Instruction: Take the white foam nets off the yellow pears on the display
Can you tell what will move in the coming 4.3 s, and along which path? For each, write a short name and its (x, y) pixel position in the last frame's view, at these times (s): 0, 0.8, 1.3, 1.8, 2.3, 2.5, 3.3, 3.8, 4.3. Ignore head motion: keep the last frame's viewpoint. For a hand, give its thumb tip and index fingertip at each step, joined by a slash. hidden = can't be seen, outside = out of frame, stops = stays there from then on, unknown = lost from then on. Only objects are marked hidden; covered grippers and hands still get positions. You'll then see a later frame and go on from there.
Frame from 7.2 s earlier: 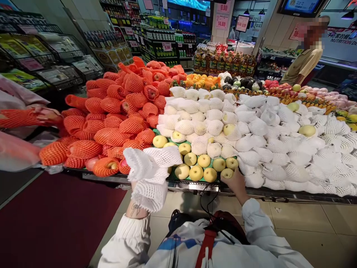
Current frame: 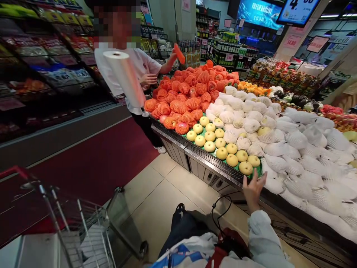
white foam net: (231, 137) (231, 137) (231, 137) (231, 137) (233, 133) (230, 118) (198, 121) (206, 120) (214, 123)
yellow pear: (243, 144) (243, 144) (243, 144) (243, 144) (243, 144) (243, 143) (229, 138) (242, 144) hidden
white foam net: (243, 144) (243, 144) (243, 144) (243, 144) (243, 144) (243, 143) (228, 139) (241, 143) hidden
right hand: (245, 175)/(254, 168) (257, 190)/(276, 187) (227, 190)/(240, 186) (236, 156)/(242, 152) (239, 145)/(242, 140) (242, 142)/(245, 138) (223, 133)/(231, 135) (239, 137)/(243, 135) unknown

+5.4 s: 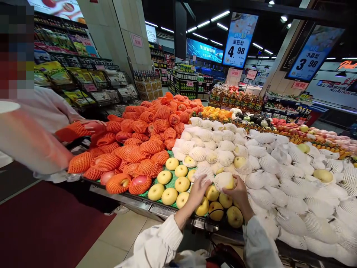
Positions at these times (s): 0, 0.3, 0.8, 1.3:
white foam net: (203, 175) (205, 175) (150, 166) (152, 166)
yellow pear: (225, 182) (218, 190) (221, 180) (221, 181)
white foam net: (223, 181) (218, 188) (162, 174) (163, 176)
left hand: (208, 180)/(207, 175) (207, 178)/(208, 180) (145, 168)/(145, 169) (149, 168)/(148, 172)
right hand: (224, 188)/(231, 177) (212, 195)/(219, 183) (217, 182)/(223, 176) (221, 184)/(225, 176)

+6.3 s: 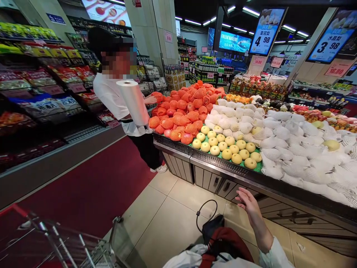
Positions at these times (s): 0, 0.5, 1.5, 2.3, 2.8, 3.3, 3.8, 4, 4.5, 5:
yellow pear: hidden (231, 131) (229, 117) (232, 130) (243, 134) (237, 135) (204, 127) (201, 124) (203, 121) (207, 125)
white foam net: hidden (231, 131) (230, 117) (232, 130) (243, 134) (219, 133) (199, 134) (197, 130) (198, 129) (200, 131)
right hand: (239, 192)/(239, 190) (248, 167)/(247, 168) (253, 135)/(252, 139) (228, 146)/(227, 143) (240, 150)/(240, 147) (235, 141)/(239, 142) (205, 141)/(208, 134) (204, 137)/(205, 129) (215, 120)/(218, 112) (214, 118)/(219, 110)

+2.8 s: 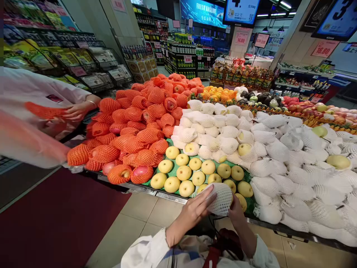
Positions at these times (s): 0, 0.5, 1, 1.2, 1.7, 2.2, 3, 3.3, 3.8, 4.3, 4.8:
yellow pear: (220, 199) (210, 194) (150, 178) (146, 168) (154, 156) (163, 163) (156, 168) hidden hidden hidden hidden
white foam net: (220, 199) (172, 203) (135, 201) (133, 190) (144, 176) (147, 180) (138, 193) (151, 192) (151, 198) (147, 188) (144, 180)
yellow pear: hidden hidden (184, 135) (184, 135) (184, 135) (185, 132) (188, 155) (178, 166) (179, 170) (192, 178) (246, 190)
white foam net: hidden hidden (185, 135) (185, 135) (185, 135) (183, 130) (188, 154) (177, 165) (175, 167) (157, 162) (143, 158)
left hand: (208, 208)/(216, 195) (175, 189)/(177, 195) (165, 186)/(165, 172) (163, 172)/(162, 167) (170, 160)/(160, 155) (172, 173)/(170, 161) (167, 176)/(162, 163) (178, 174)/(179, 161) (166, 166)/(181, 166) unknown
right hand: (220, 207)/(221, 192) (210, 192)/(218, 183) (165, 187)/(170, 172) (163, 177)/(164, 162) (182, 140)/(186, 128) (182, 136)/(188, 124) (190, 147)/(187, 149) (181, 164)/(183, 157) (177, 179)/(187, 166) (190, 181)/(197, 168) (239, 188)/(251, 186)

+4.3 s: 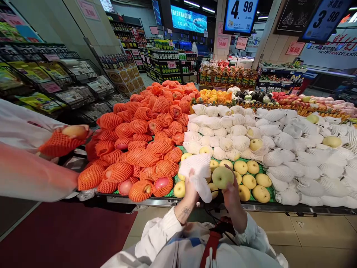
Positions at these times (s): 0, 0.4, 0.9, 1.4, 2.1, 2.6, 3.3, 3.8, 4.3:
white foam net: (195, 194) (185, 188) (208, 196) (205, 213) (202, 205) (172, 219) (180, 186) (209, 167) (168, 157)
yellow pear: (223, 177) (270, 179) (258, 172) (237, 166) (211, 165) stops
white foam net: (186, 169) (170, 168) (190, 178) (182, 200) (182, 197) (155, 198) (170, 164) (207, 151) (150, 138)
yellow pear: (206, 151) (206, 151) (206, 151) (206, 151) (206, 151) (204, 150) (208, 145) (225, 148) (213, 143)
right hand: (226, 179)/(225, 168) (266, 177)/(273, 174) (258, 168)/(259, 168) (238, 163)/(239, 164) (225, 156)/(223, 149) (204, 155)/(204, 147) (205, 144)/(210, 145) (232, 144)/(228, 144) (207, 145)/(214, 140)

